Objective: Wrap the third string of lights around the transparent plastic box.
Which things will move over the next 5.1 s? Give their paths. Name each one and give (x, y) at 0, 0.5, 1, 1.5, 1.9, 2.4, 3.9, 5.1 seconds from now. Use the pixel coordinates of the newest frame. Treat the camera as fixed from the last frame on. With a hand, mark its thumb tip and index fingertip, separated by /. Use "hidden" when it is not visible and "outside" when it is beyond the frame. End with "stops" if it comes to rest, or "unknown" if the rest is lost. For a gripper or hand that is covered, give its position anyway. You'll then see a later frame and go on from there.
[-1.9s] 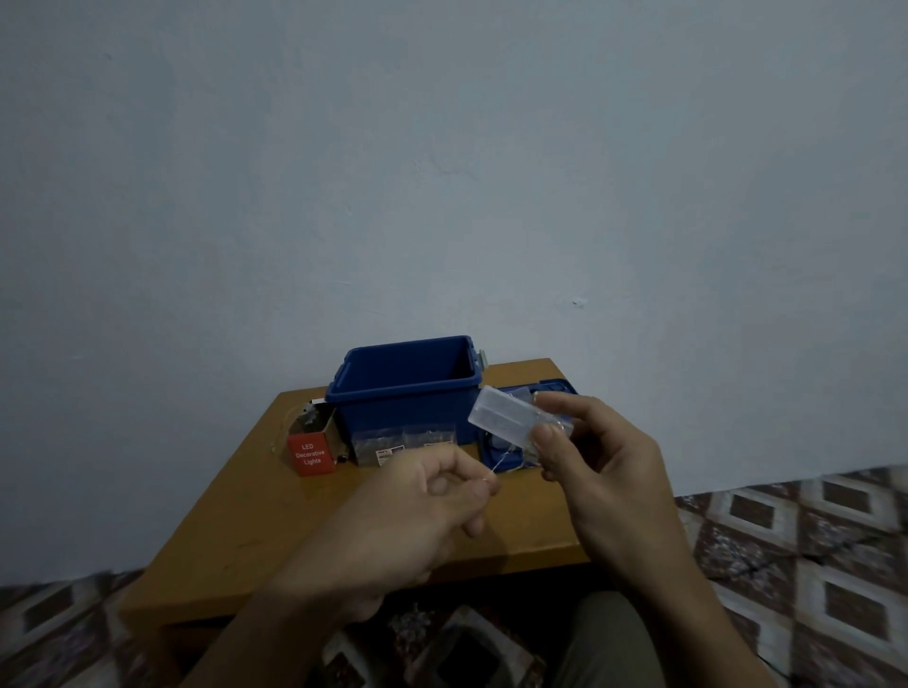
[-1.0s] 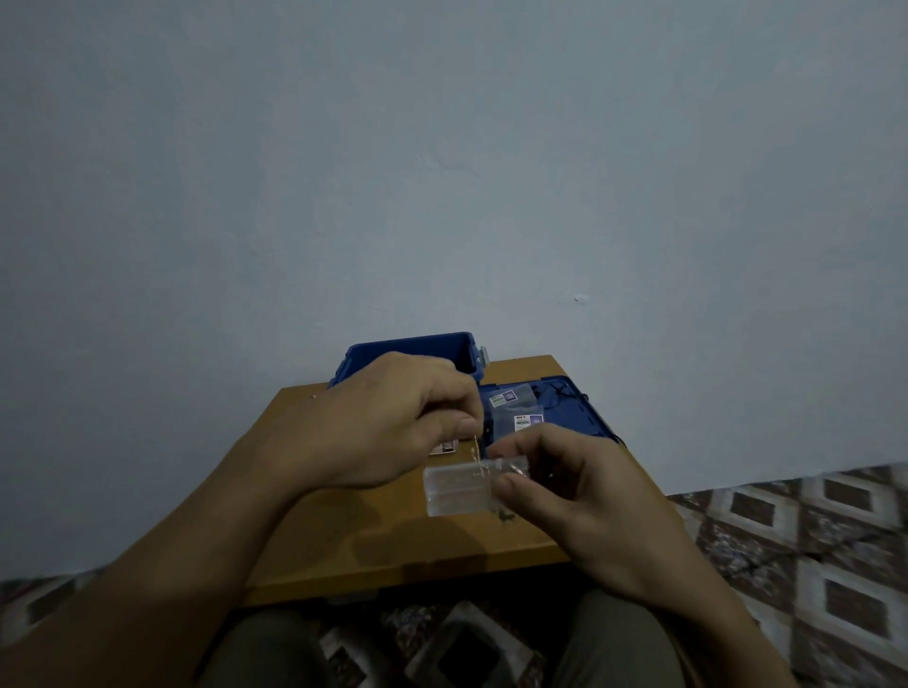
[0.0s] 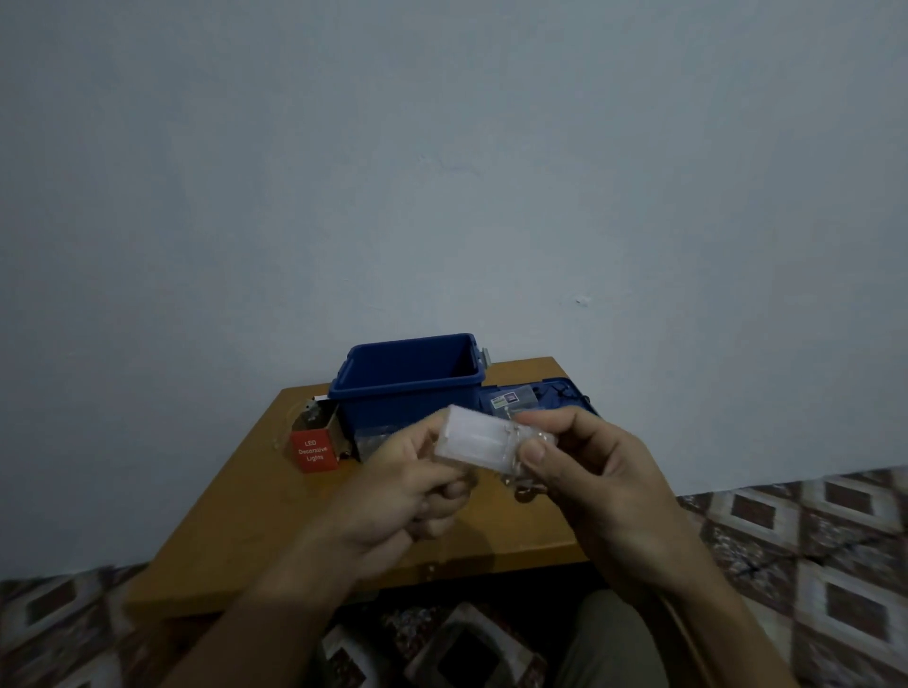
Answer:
string lights with clear battery case: (494, 444) (497, 418) (502, 423) (526, 413) (501, 455) (505, 437) (513, 426) (483, 486)
left hand: (487, 456)/(505, 447) (482, 430)/(495, 451) (497, 437)/(509, 463) (487, 449)/(490, 479) (497, 412)/(488, 438) (489, 440)/(509, 443) (503, 438)/(517, 446) (499, 404)/(498, 421)
right hand: (529, 451)/(507, 430) (506, 441)/(505, 409) (523, 444)/(514, 417) (541, 429)/(542, 407) (513, 465)/(510, 442) (534, 460)/(518, 437) (532, 438)/(528, 402) (510, 494)/(500, 474)

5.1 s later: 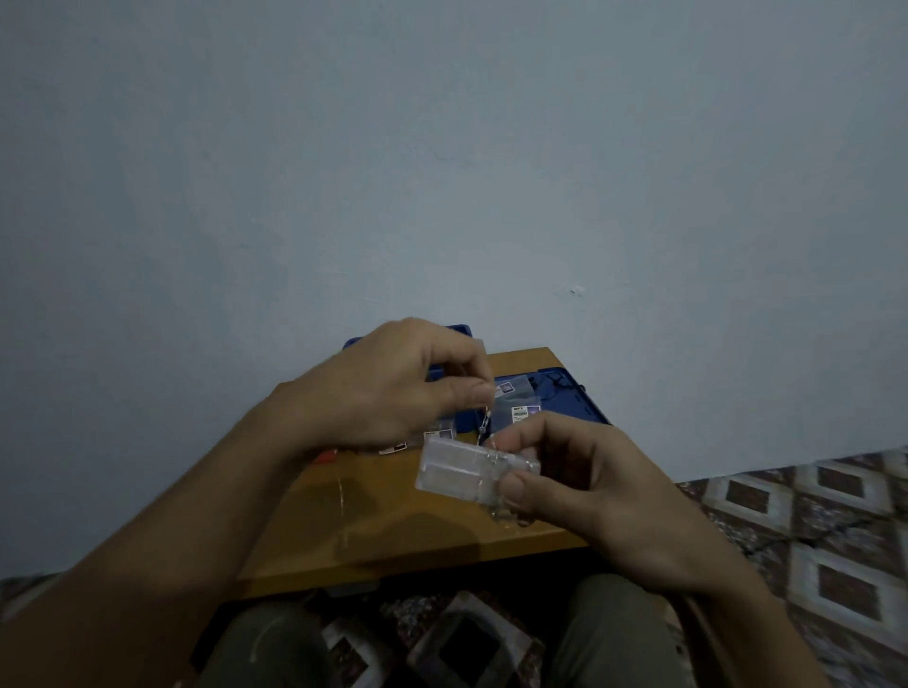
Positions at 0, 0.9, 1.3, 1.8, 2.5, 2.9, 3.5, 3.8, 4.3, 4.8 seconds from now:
string lights with clear battery case: (477, 472) (508, 401) (510, 414) (508, 409) (520, 406) (493, 448) (493, 435) (496, 422) (503, 411) (500, 420)
left hand: (492, 391)/(491, 408) (486, 398)/(485, 449) (496, 424)/(505, 438) (486, 420)/(498, 452) (479, 436)/(491, 457) (490, 407)/(488, 423) (482, 434)/(494, 439) (481, 442)/(477, 449) (481, 416)/(492, 435) (483, 418)/(485, 465)
right hand: (504, 480)/(493, 460) (522, 422)/(522, 366) (531, 430)/(521, 399) (525, 423)/(526, 388) (534, 419)/(541, 381) (501, 454)/(502, 436) (524, 458)/(513, 438) (520, 438)/(516, 423) (519, 436)/(511, 391) (517, 438)/(510, 411)

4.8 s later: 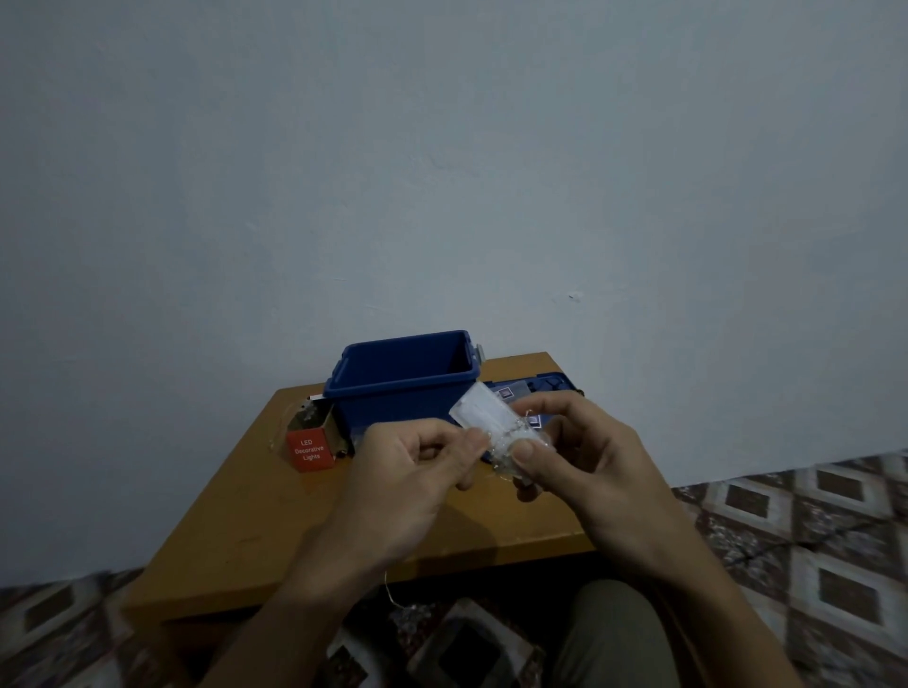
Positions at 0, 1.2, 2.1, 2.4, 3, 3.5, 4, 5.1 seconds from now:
string lights with clear battery case: (499, 427) (506, 440) (511, 418) (506, 405) (502, 423) (513, 415) (508, 447) (470, 500)
left hand: (483, 425)/(484, 472) (478, 415)/(477, 443) (496, 441)/(500, 436) (497, 403)/(489, 433) (495, 419)/(481, 456) (472, 439)/(486, 450) (486, 427)/(483, 435) (479, 463)/(473, 470)
right hand: (516, 445)/(509, 418) (513, 451)/(516, 423) (534, 440)/(516, 403) (522, 427)/(523, 361) (517, 439)/(507, 406) (528, 434)/(530, 396) (512, 460)/(510, 428) (472, 493)/(479, 489)

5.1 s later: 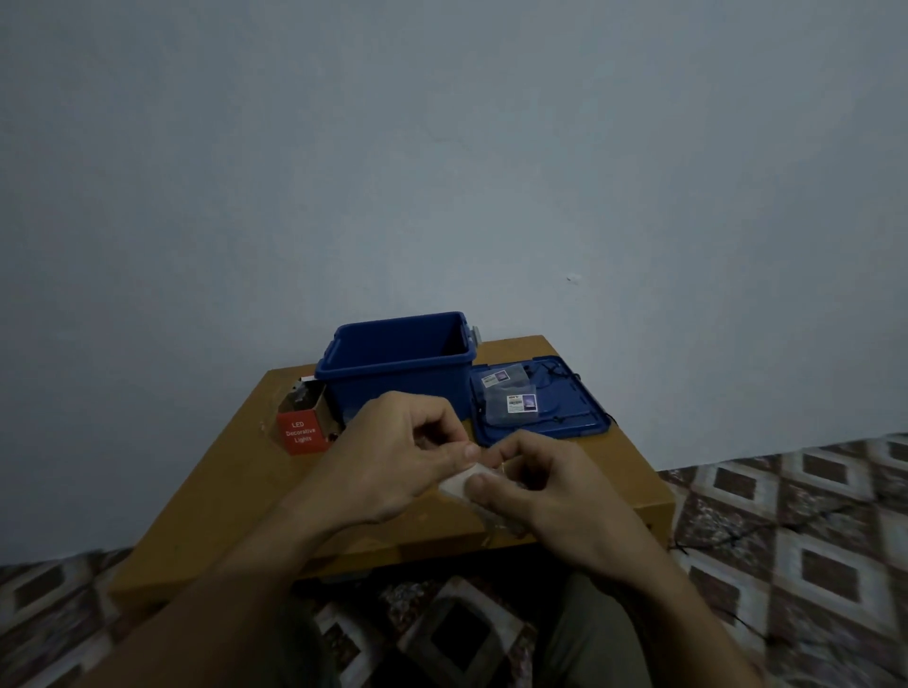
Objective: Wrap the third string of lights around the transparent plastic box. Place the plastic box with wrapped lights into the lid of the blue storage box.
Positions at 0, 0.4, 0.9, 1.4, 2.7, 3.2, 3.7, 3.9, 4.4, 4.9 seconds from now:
string lights with clear battery case: (468, 485) (506, 508) (546, 472) (534, 406) (456, 423) (427, 421) (425, 434) (421, 437) (422, 437) (410, 446)
small clear plastic box with label: (512, 404) (512, 404) (512, 404) (508, 401) (423, 461) (423, 461) (416, 457) stops
left hand: (478, 447)/(472, 455) (512, 454)/(501, 462) (491, 397)/(492, 393) (496, 394)/(487, 385) (402, 471)/(404, 437) (405, 471)/(407, 437) (400, 464)/(397, 428) stops
right hand: (471, 479)/(478, 474) (491, 483)/(496, 496) (541, 456)/(538, 472) (531, 394)/(531, 404) (456, 415)/(455, 419) (430, 418)/(431, 415) (429, 433)/(434, 428) (428, 435)/(428, 427) (429, 436)/(429, 431) (414, 444)/(413, 437)

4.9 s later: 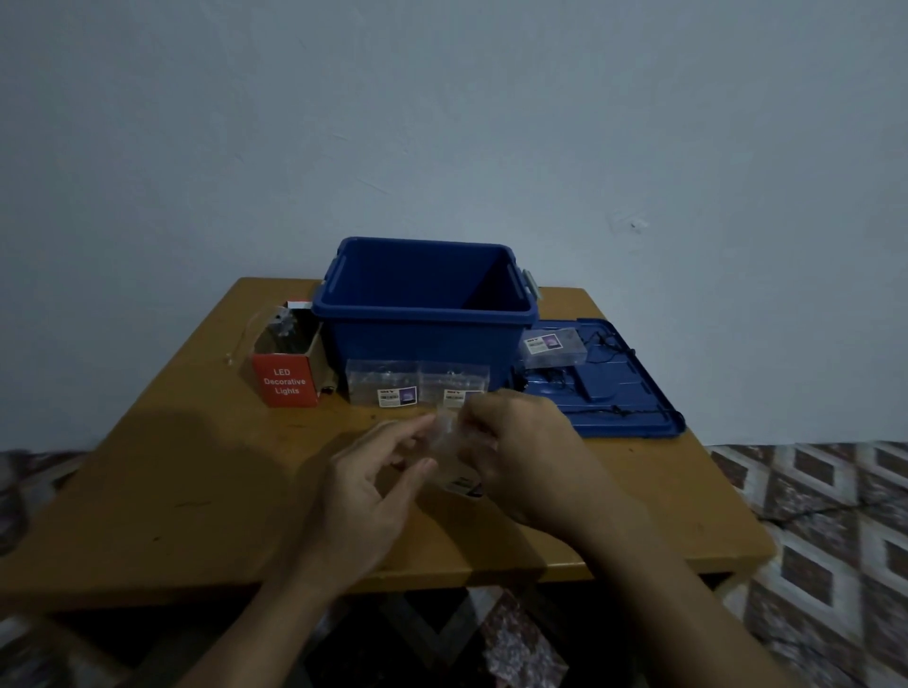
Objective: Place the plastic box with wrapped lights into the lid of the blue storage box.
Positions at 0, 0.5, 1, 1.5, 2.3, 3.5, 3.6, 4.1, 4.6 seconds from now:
string lights with clear battery case: (448, 440) (442, 464) (457, 466) (463, 463) (456, 459) (452, 465) stops
left hand: (433, 458)/(436, 411) (429, 458)/(447, 441) (442, 461)/(445, 464) (431, 459)/(451, 462) (449, 464)/(453, 464) (424, 438)/(412, 423) (424, 438)/(412, 419) (411, 439)/(425, 429) (426, 438)/(427, 436)
right hand: (456, 438)/(453, 426) (439, 470)/(440, 452) (470, 474)/(480, 469) (474, 476)/(481, 464) (461, 469)/(471, 469) (487, 441)/(478, 445) (491, 438)/(485, 442) (490, 449)/(483, 445) (481, 448)/(477, 442)

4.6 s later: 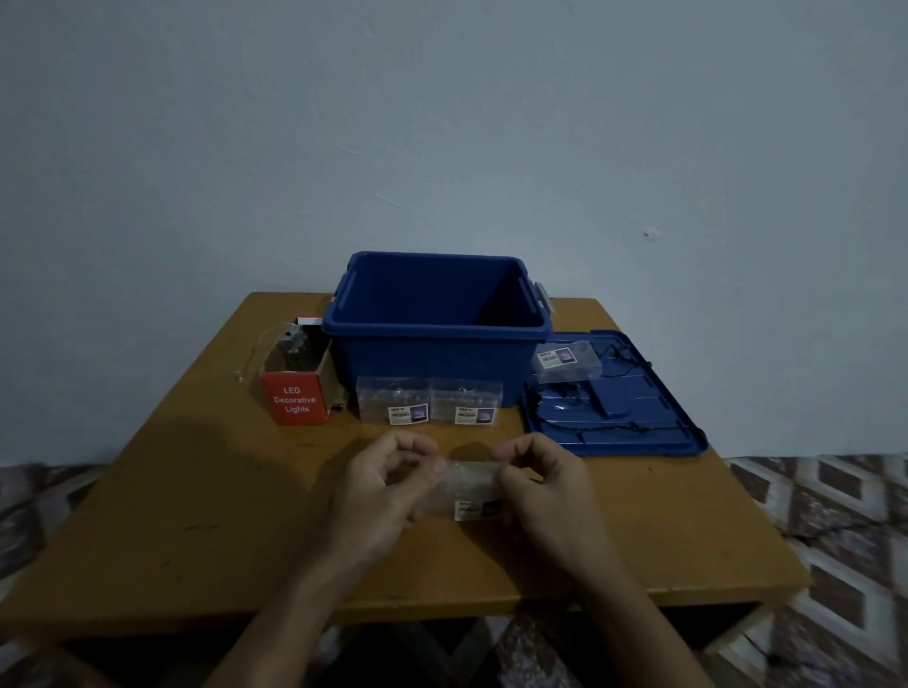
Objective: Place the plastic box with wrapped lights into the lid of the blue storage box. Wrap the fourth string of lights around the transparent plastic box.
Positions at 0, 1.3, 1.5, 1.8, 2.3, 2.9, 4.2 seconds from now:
string lights with clear battery case: (465, 491) (465, 464) (463, 438) (461, 426) stops
small clear plastic box with label: (465, 489) (465, 462) (462, 436) (460, 424) stops
string lights with clear battery case: (292, 339) (292, 339) (292, 339) (292, 339) (292, 339) (287, 339) (275, 304)
left hand: (439, 460)/(440, 458) (429, 426)/(431, 459) (415, 416)/(426, 421) (413, 417)/(429, 412) (359, 388)/(372, 389) (236, 336)/(240, 329) (225, 311)/(229, 372)
right hand: (496, 470)/(492, 464) (508, 440)/(498, 450) (501, 414)/(499, 430) (499, 402)/(496, 421) (509, 392)/(501, 389) (273, 322)/(283, 302) (303, 319)/(302, 273)

